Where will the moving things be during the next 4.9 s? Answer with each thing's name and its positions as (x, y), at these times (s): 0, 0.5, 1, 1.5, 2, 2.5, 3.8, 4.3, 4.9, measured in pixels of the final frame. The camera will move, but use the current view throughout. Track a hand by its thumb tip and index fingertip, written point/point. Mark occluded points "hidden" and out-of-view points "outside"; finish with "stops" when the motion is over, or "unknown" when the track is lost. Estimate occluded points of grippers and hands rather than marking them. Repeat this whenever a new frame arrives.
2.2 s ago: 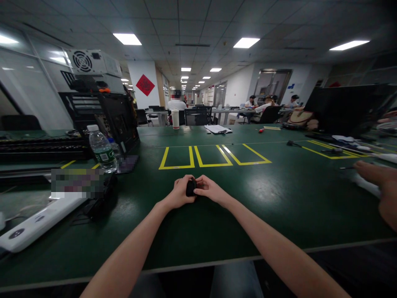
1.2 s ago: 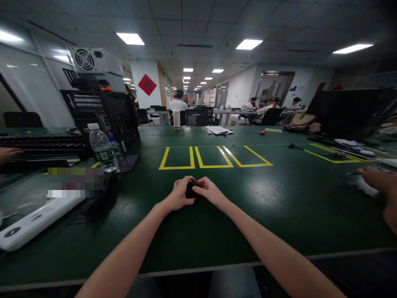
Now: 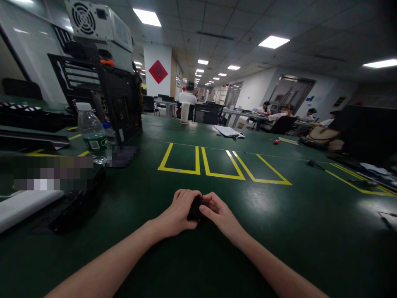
right hand: (202, 208)/(201, 202) (202, 209)/(201, 204) (201, 210)/(201, 204) (201, 217)/(202, 204) (202, 219)/(203, 204) (202, 213)/(200, 204) (202, 215)/(203, 206) stops

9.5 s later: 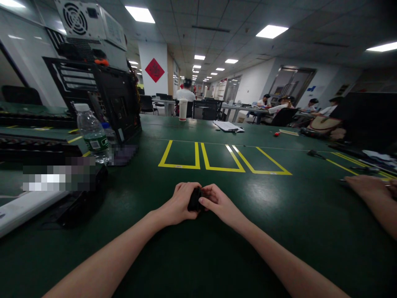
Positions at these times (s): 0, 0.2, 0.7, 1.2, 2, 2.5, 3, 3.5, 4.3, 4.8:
right hand: (202, 199)/(201, 193) (202, 205)/(202, 196) (202, 200)/(201, 194) (201, 201)/(201, 192) (203, 208)/(202, 195) (202, 199)/(200, 192) (202, 203)/(203, 196) (203, 209)/(203, 195) (204, 204)/(204, 192) (203, 207)/(201, 196)

